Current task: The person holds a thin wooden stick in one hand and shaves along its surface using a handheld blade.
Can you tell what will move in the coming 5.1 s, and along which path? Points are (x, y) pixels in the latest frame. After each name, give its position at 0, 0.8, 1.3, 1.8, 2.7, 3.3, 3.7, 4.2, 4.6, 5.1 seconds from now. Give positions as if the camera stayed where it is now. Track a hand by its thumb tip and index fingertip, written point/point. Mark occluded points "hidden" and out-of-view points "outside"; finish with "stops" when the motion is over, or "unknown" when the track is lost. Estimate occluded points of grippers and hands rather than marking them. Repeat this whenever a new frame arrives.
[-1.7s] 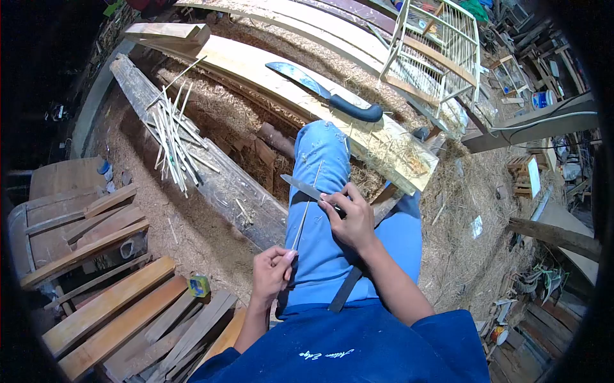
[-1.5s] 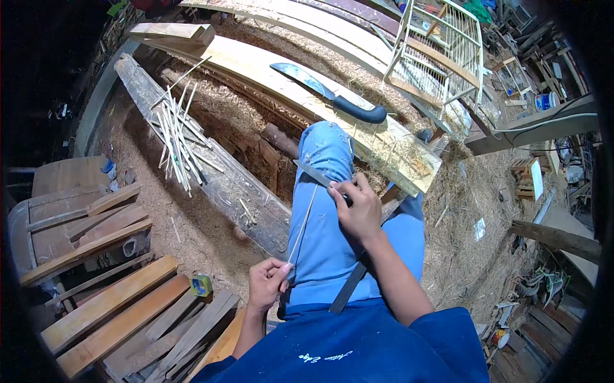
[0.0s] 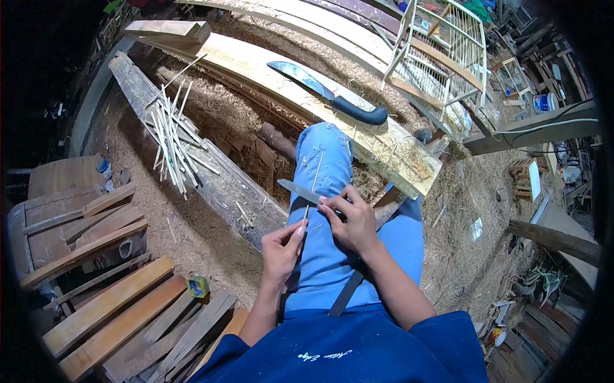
thin wooden stick: (307, 208) (320, 176) (302, 219) (314, 171) (317, 184) (309, 198) (303, 230) (313, 193) (304, 218) (311, 196)
small carving knife: (314, 198) (317, 183) (324, 174) (317, 173) (318, 174) (316, 179) (324, 170) (318, 182) (322, 175) (317, 183)
left hand: (304, 228)/(307, 221) (316, 198)/(321, 196) (292, 245)/(299, 240) (312, 187)/(318, 186) (317, 197)/(316, 188) (305, 217)/(305, 205) (299, 250)/(298, 238) (315, 205)/(313, 192) (303, 237)/(300, 224) (311, 207)/(311, 199)
right hand: (325, 209)/(327, 202) (327, 193)/(334, 192) (331, 185)/(338, 185) (326, 182)/(334, 181) (326, 183)/(336, 183) (320, 187)/(332, 187) (326, 179)/(338, 180) (325, 191)/(334, 190) (325, 183)/(337, 185) (324, 193)/(334, 192)

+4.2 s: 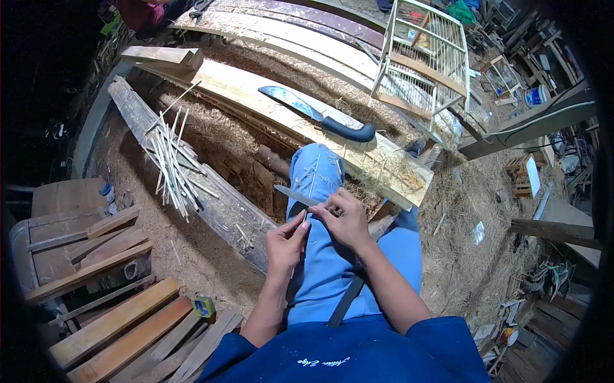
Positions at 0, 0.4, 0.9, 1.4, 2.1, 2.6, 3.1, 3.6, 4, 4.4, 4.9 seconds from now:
thin wooden stick: (306, 213) (299, 237) (304, 216) (297, 241) (304, 213) (299, 237) (303, 214) (297, 239) (302, 210) (299, 222) (300, 233)
small carving knife: (310, 202) (313, 195) (308, 203) (309, 198) (306, 197) (314, 189) (308, 196) (308, 196) (308, 197) (306, 202) (309, 198)
left hand: (308, 223)/(306, 212) (299, 254)/(296, 242) (304, 226)/(304, 218) (291, 261)/(295, 253) (304, 220)/(306, 213) (295, 252)/(299, 245) (302, 224)/(304, 216) (295, 251)/(298, 242) (301, 219)/(302, 209) (296, 237)/(298, 225) (296, 250)/(298, 239)
right hand: (317, 210)/(325, 208) (316, 202)/(328, 204) (316, 212)/(325, 210) (315, 205)/(324, 205) (310, 204)/(323, 204) (317, 197)/(329, 198) (312, 204)/(325, 204) (316, 202)/(328, 204) (315, 204)/(325, 205) stops

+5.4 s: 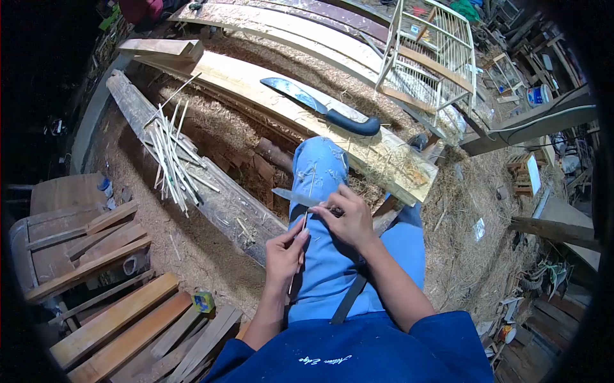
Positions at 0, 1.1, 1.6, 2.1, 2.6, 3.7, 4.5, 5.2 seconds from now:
thin wooden stick: (305, 219) (308, 221) (300, 242) (313, 202) (312, 204) (308, 209) (306, 212) (309, 202)
small carving knife: (309, 202) (311, 202) (312, 192) (321, 181) (323, 176) (321, 180) (317, 193) (320, 186)
left hand: (308, 233)/(307, 222) (307, 235)/(308, 223) (298, 255)/(298, 243) (316, 208)/(314, 196) (316, 210)/(314, 199) (309, 223)/(308, 211) (304, 223)/(305, 213) (307, 214)/(308, 204)
right hand: (316, 210)/(329, 206) (315, 210)/(330, 208) (318, 200)/(331, 199) (334, 193)/(333, 184) (340, 197)/(327, 176) (337, 198)/(325, 181) (338, 206)/(323, 189) (332, 199)/(325, 186)

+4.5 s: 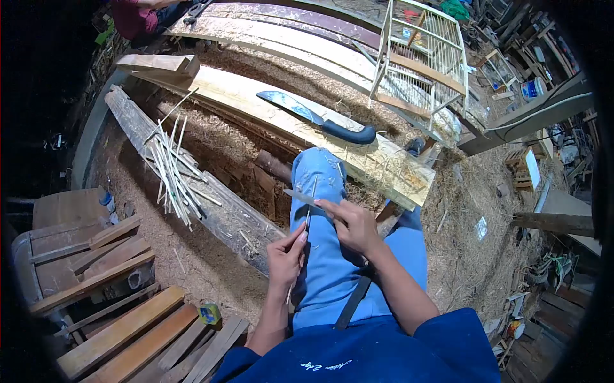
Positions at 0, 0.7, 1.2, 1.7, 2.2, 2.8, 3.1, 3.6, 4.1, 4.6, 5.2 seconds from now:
thin wooden stick: (307, 222) (309, 213) (309, 211) (307, 212) (308, 230) (311, 200) (311, 200) (308, 214) (312, 196) (310, 212) (312, 195)
small carving knife: (317, 204) (319, 197) (319, 194) (319, 196) (319, 198) (326, 185) (318, 188) (323, 185) (322, 185) stops
left hand: (305, 234)/(305, 223) (308, 224)/(308, 214) (307, 221)/(310, 210) (306, 223)/(307, 213) (308, 232)/(308, 222) (314, 197)/(313, 189) (314, 194)/(312, 194) (310, 218)/(309, 215) (315, 192)/(315, 190) (310, 217)/(311, 211) (312, 189)/(315, 187)
right hand: (337, 215)/(322, 199) (332, 209)/(324, 196) (333, 205)/(325, 193) (332, 207)/(324, 194) (332, 209)/(324, 198) (339, 195)/(331, 183) (330, 199)/(323, 188) (332, 196)/(327, 184) (334, 196)/(327, 185) (334, 195)/(327, 183) (330, 192)/(324, 180)

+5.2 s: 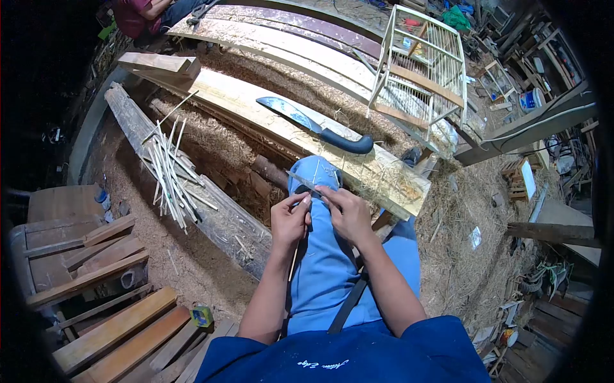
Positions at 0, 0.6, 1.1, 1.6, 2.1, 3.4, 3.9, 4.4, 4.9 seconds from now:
thin wooden stick: (308, 203) (295, 239) (301, 232) (295, 246) (293, 240) (306, 224) (295, 264) (304, 230) (296, 262)
small carving knife: (317, 190) (337, 180) (312, 209) (302, 233) (303, 205) (311, 226) (313, 217) (311, 227) (314, 219)
left hand: (308, 198)/(311, 196) (292, 242)/(295, 231) (300, 231)/(301, 224) (294, 258)/(296, 258) (291, 250)/(295, 248) (299, 239)/(307, 239) (289, 279)/(295, 277) (303, 241)/(308, 238) (291, 276)/(296, 270)
right hand: (326, 201)/(320, 189) (343, 195)/(341, 180) (330, 222)/(318, 209) (328, 246)/(309, 235) (329, 219)/(309, 206) (332, 239)/(314, 225) (332, 234)/(317, 217) (329, 240)/(316, 227) (326, 231)/(319, 221)

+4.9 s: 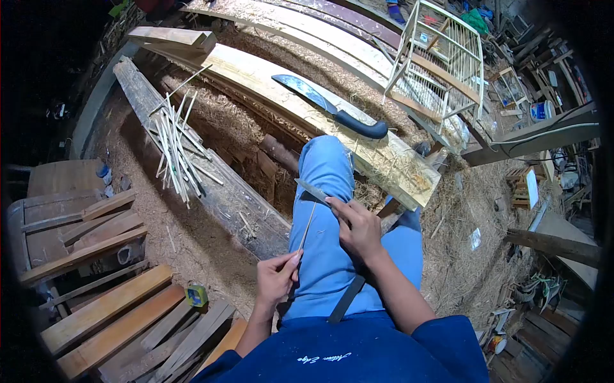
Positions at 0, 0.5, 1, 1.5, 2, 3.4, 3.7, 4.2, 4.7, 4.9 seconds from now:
thin wooden stick: (302, 241) (315, 211) (302, 246) (321, 190) (317, 198) (308, 225) (312, 211) (313, 218) (314, 204) (310, 213)
small carving knife: (325, 198) (326, 201) (325, 197) (329, 179) (327, 177) (328, 177) (323, 186) (334, 169) (325, 188) (329, 181)
left hand: (297, 256)/(301, 250) (317, 220)/(317, 210) (296, 262)/(299, 247) (321, 198)/(320, 185) (315, 214)/(317, 200) (299, 251)/(303, 237) (310, 226)/(312, 211) (306, 234)/(310, 221) (310, 214)/(314, 207) (306, 224)/(310, 216)
right hand: (336, 212)/(331, 200) (340, 214)/(333, 201) (337, 210)/(332, 198) (335, 189)/(333, 179) (331, 187)/(332, 180) (334, 186)/(335, 180) (331, 196)/(331, 189) (340, 180)/(341, 173) (335, 196)/(333, 188) (335, 193)/(336, 186)

